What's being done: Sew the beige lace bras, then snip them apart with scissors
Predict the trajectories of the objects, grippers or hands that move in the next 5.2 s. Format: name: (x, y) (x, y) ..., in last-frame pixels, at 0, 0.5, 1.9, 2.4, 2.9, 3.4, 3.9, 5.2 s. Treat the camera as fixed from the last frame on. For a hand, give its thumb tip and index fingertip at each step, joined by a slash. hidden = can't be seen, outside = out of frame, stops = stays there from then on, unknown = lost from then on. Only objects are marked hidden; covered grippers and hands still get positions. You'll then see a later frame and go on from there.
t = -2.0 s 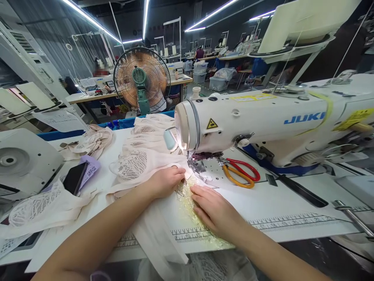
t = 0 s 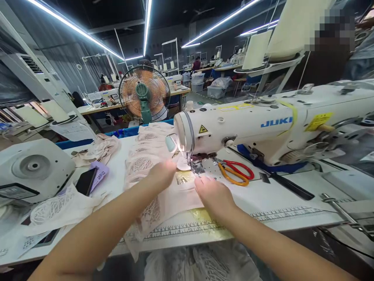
beige lace bra: (151, 205) (156, 208) (148, 186) (149, 179) (148, 179) (146, 178) (148, 176) (144, 190)
left hand: (169, 173)/(169, 173) (181, 159)/(178, 159) (190, 182)/(190, 176) (188, 176)/(189, 173) (187, 184)/(192, 181) (181, 178)/(184, 176) (149, 197)/(148, 187) outside/(201, 246)
right hand: (203, 187)/(199, 190) (184, 197)/(179, 186) (200, 201)/(195, 191) (198, 202)/(193, 185) (199, 201)/(193, 185) (219, 238)/(211, 227) (234, 256)/(229, 244) unknown

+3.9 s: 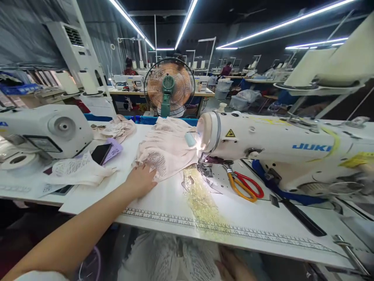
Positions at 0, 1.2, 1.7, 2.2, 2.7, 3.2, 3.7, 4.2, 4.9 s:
beige lace bra: (159, 162) (154, 173) hidden hidden hidden hidden hidden hidden hidden
beige lace bra: hidden (204, 250) (153, 171) (154, 174) (151, 170) (151, 169) (151, 168) stops
left hand: (155, 181)/(155, 172) (193, 266)/(196, 236) (151, 157)/(151, 154) unknown

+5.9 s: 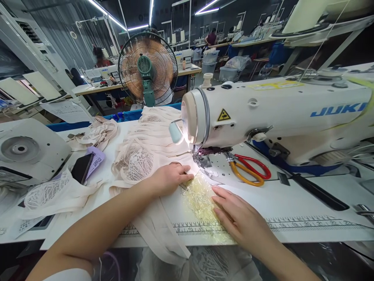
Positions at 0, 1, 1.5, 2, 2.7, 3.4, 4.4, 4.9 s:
beige lace bra: (141, 174) (138, 175) (133, 235) (138, 216) (148, 205) (141, 188) (143, 176) (145, 172)
left hand: (179, 178)/(192, 176) (171, 164)/(179, 161) (129, 189)/(135, 184) (154, 169)/(155, 163) (186, 159)/(185, 158) (193, 178)/(193, 171) (191, 176)/(190, 173) (185, 176)/(192, 173)
right hand: (218, 208)/(211, 201) (150, 258)/(152, 235) unknown

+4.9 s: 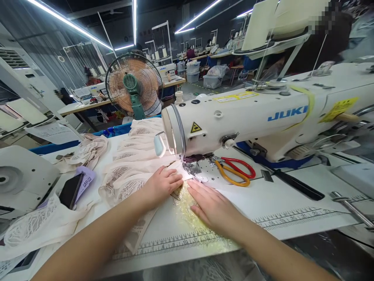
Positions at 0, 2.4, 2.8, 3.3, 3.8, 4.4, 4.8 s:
beige lace bra: (131, 190) (114, 187) hidden hidden hidden hidden hidden
beige lace bra: hidden outside (131, 203) (125, 194) (127, 193) stops
left hand: (176, 187)/(184, 183) outside/(190, 280) (114, 195)/(117, 186) (183, 198)/(187, 195) (188, 190)/(186, 181) (188, 194)/(187, 180) (191, 190)/(187, 180)
right hand: (194, 204)/(187, 187) outside (189, 186)/(182, 184) (194, 193)/(189, 193) (202, 208)/(196, 205) (201, 214)/(194, 207) (200, 213)/(193, 204)

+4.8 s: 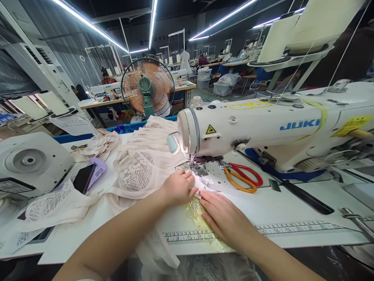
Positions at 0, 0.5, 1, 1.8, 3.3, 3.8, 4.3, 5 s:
beige lace bra: (138, 183) (138, 182) (138, 182) (137, 181) (136, 182) (144, 195) (134, 216) (153, 203)
left hand: (197, 190)/(194, 180) (197, 191)/(194, 179) (192, 184)/(193, 180) (188, 195)/(193, 186) (166, 180)/(170, 175) unknown
right hand: (206, 212)/(199, 202) (205, 212)/(198, 203) (199, 207)/(193, 194) (199, 206)/(192, 195) (160, 279)/(160, 243) (178, 240)/(181, 234) (203, 242)/(196, 252) (189, 197)/(186, 190)

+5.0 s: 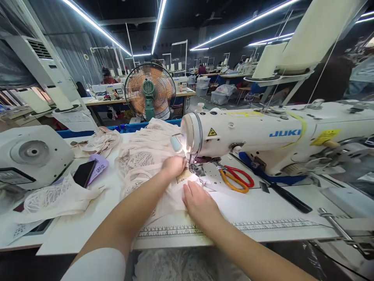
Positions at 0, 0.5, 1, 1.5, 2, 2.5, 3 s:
beige lace bra: (153, 199) (144, 187) (144, 188) (145, 184) (145, 183) (144, 184) (143, 179)
left hand: (187, 163)/(182, 165) (185, 185)/(190, 180) (190, 186)/(189, 177) (191, 182)/(189, 176) (191, 180)/(189, 174) (192, 197)/(196, 189) (188, 183)/(193, 184)
right hand: (188, 195)/(186, 188) (186, 193)/(181, 187) (199, 204)/(194, 195) (200, 201)/(195, 192) (199, 201)/(194, 190) stops

